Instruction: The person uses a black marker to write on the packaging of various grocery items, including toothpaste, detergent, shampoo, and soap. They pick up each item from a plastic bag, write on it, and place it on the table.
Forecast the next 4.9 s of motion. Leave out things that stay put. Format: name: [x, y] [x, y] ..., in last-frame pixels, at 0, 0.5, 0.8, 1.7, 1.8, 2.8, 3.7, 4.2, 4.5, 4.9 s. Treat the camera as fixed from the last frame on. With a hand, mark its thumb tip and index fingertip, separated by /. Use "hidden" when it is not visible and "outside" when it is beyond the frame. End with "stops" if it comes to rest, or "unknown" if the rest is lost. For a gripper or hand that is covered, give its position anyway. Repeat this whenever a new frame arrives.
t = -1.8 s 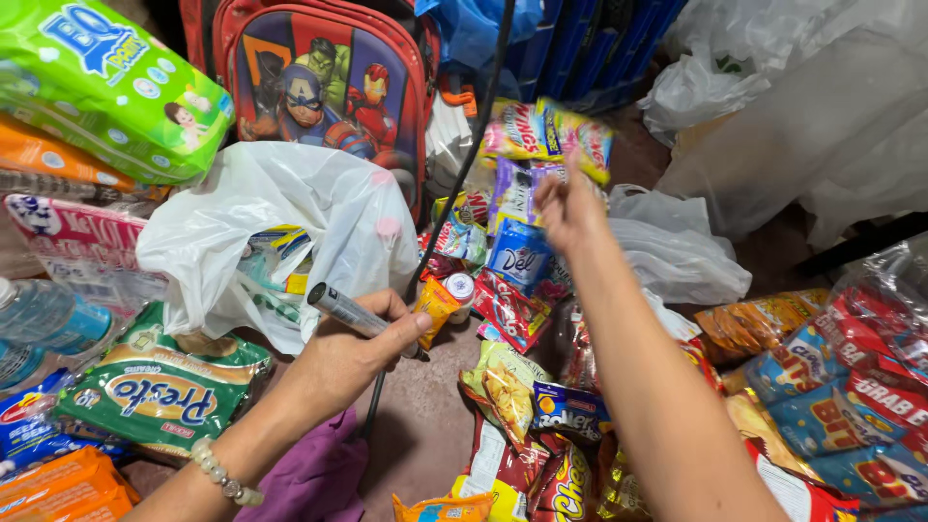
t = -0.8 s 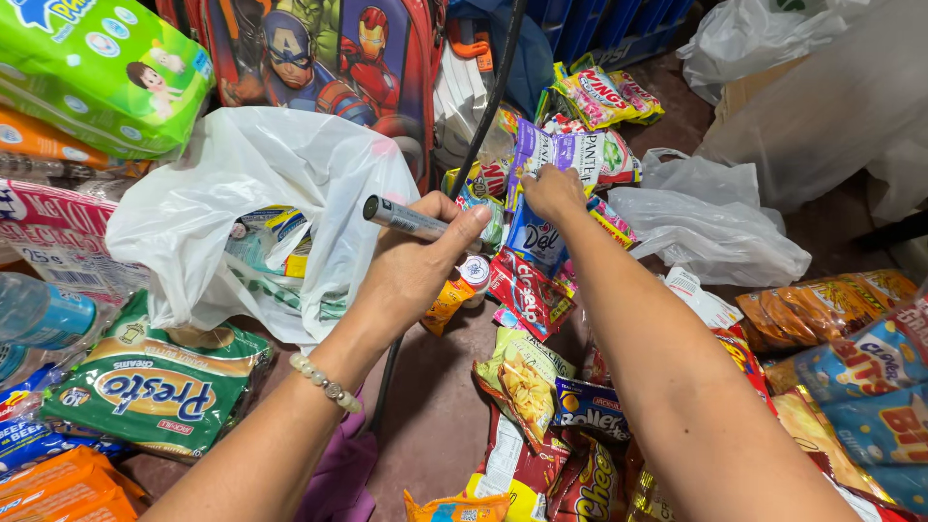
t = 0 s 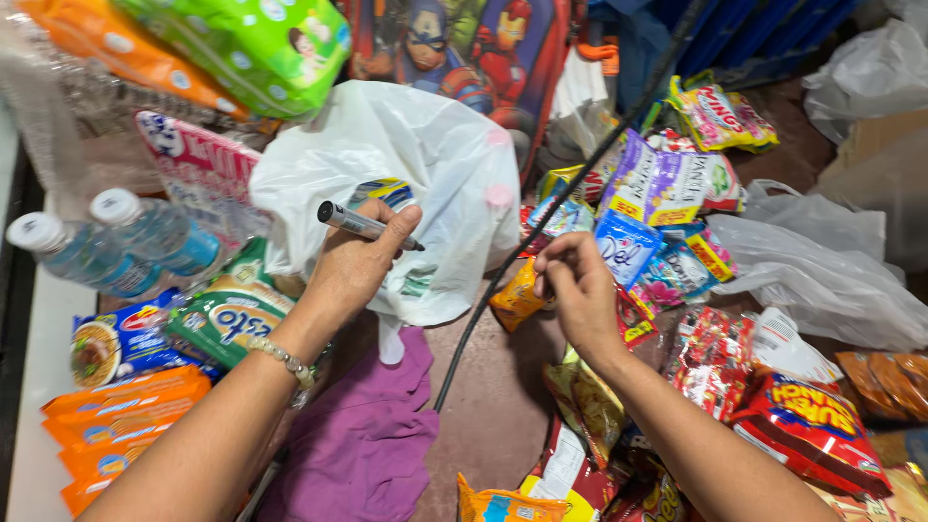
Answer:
black marker with grey barrel: [368, 228] [299, 224] [308, 219] [312, 237] [306, 242] [203, 344] outside [250, 476] [255, 485] [208, 393]
white plastic grocery bag: [392, 196] [387, 209] [401, 214] [398, 204] [395, 205] [291, 257] stops
blue Real laundry soap bar: hidden hidden [393, 218] [380, 210] [376, 213] [306, 400] outside [229, 520] outside outside
left hand: [415, 214]/[400, 246] [328, 218]/[306, 193] [337, 216]/[329, 210] [342, 242]/[344, 222] [337, 246]/[342, 231] [263, 329]/[294, 279] [300, 455]/[281, 430] [325, 455]/[277, 366] [320, 452]/[290, 366] [301, 415]/[275, 421]
right hand: [550, 261]/[551, 254] [404, 263]/[402, 237] [481, 228]/[487, 218] [400, 239]/[426, 203] [404, 245]/[426, 204] [446, 348]/[434, 362] [465, 342]/[421, 396] [452, 359]/[444, 385] [428, 394]/[419, 397] [409, 437]/[403, 421]

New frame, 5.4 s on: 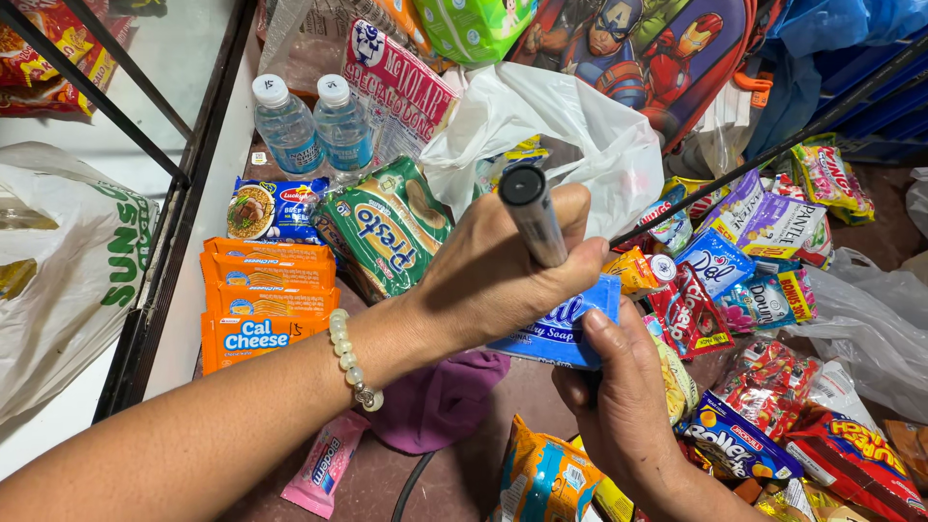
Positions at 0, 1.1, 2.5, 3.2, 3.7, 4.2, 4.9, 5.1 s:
black marker with grey barrel: [538, 222] [450, 196] [533, 234] [626, 188] [744, 212] [822, 228] [663, 205] [548, 175]
blue Real laundry soap bar: [563, 322] [531, 215] hidden hidden hidden hidden hidden hidden
blue Real laundry soap bar: hidden [628, 277] [557, 320] [664, 282] [833, 290] [816, 255] [843, 284] [843, 284]
left hand: [596, 253]/[550, 251] [522, 209]/[492, 173] [590, 256]/[545, 252] [694, 215]/[652, 227] [811, 238]/[772, 238] [873, 245]/[851, 234] [696, 214]/[690, 204] [586, 184]/[577, 172]
right hand: [596, 311]/[582, 311] [669, 270]/[633, 280] [594, 301]/[559, 320] [721, 294]/[674, 303] [876, 316]/[835, 299] [840, 258]/[811, 258] [666, 227]/[686, 208] [581, 200]/[598, 175]

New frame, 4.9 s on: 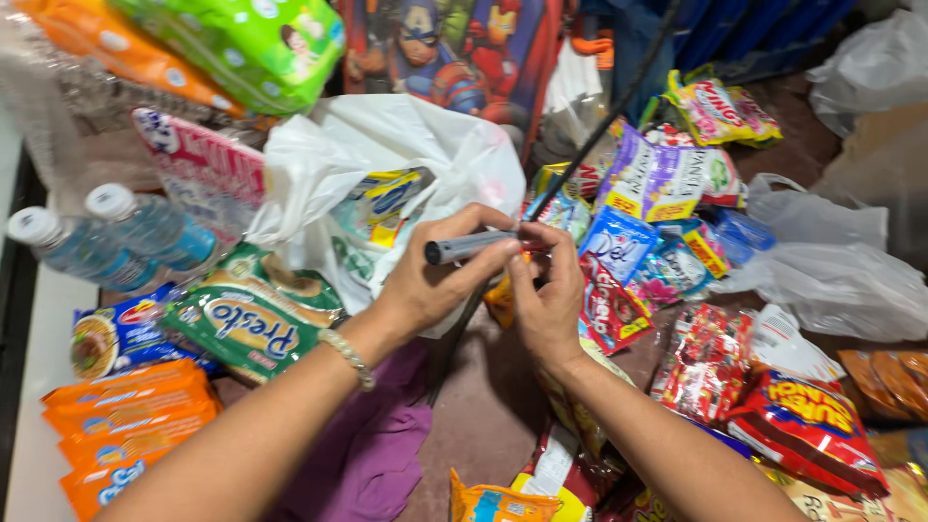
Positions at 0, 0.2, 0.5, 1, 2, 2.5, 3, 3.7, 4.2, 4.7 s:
black marker with grey barrel: [478, 246] [350, 250] [240, 276] [192, 283] [287, 175] [269, 189] [247, 220] [266, 407] [265, 422] [337, 409]
white plastic grocery bag: [392, 188] [392, 188] [410, 200] [442, 198] [405, 203] [413, 200] [385, 194] [378, 235] stops
yellow and blue Champion soap packs: [392, 193] [392, 193] [392, 193] [379, 189] [353, 182] [351, 172] [362, 223] [386, 465] [378, 434] [413, 433]
left hand: [511, 248]/[511, 233] [390, 249]/[387, 234] [279, 271]/[280, 255] [228, 274]/[228, 261] [313, 181]/[285, 137] [297, 192]/[286, 160] [283, 216]/[270, 184] [285, 384]/[304, 404] [281, 398]/[298, 401] [385, 389]/[366, 409]
right hand: [517, 251]/[530, 225] [425, 248]/[434, 216] [397, 218]/[387, 193] [381, 199]/[384, 180] [356, 227]/[369, 184] [350, 199]/[356, 155] [372, 273]/[383, 210] [389, 501]/[379, 468] [400, 475]/[381, 397] [431, 481]/[408, 380]

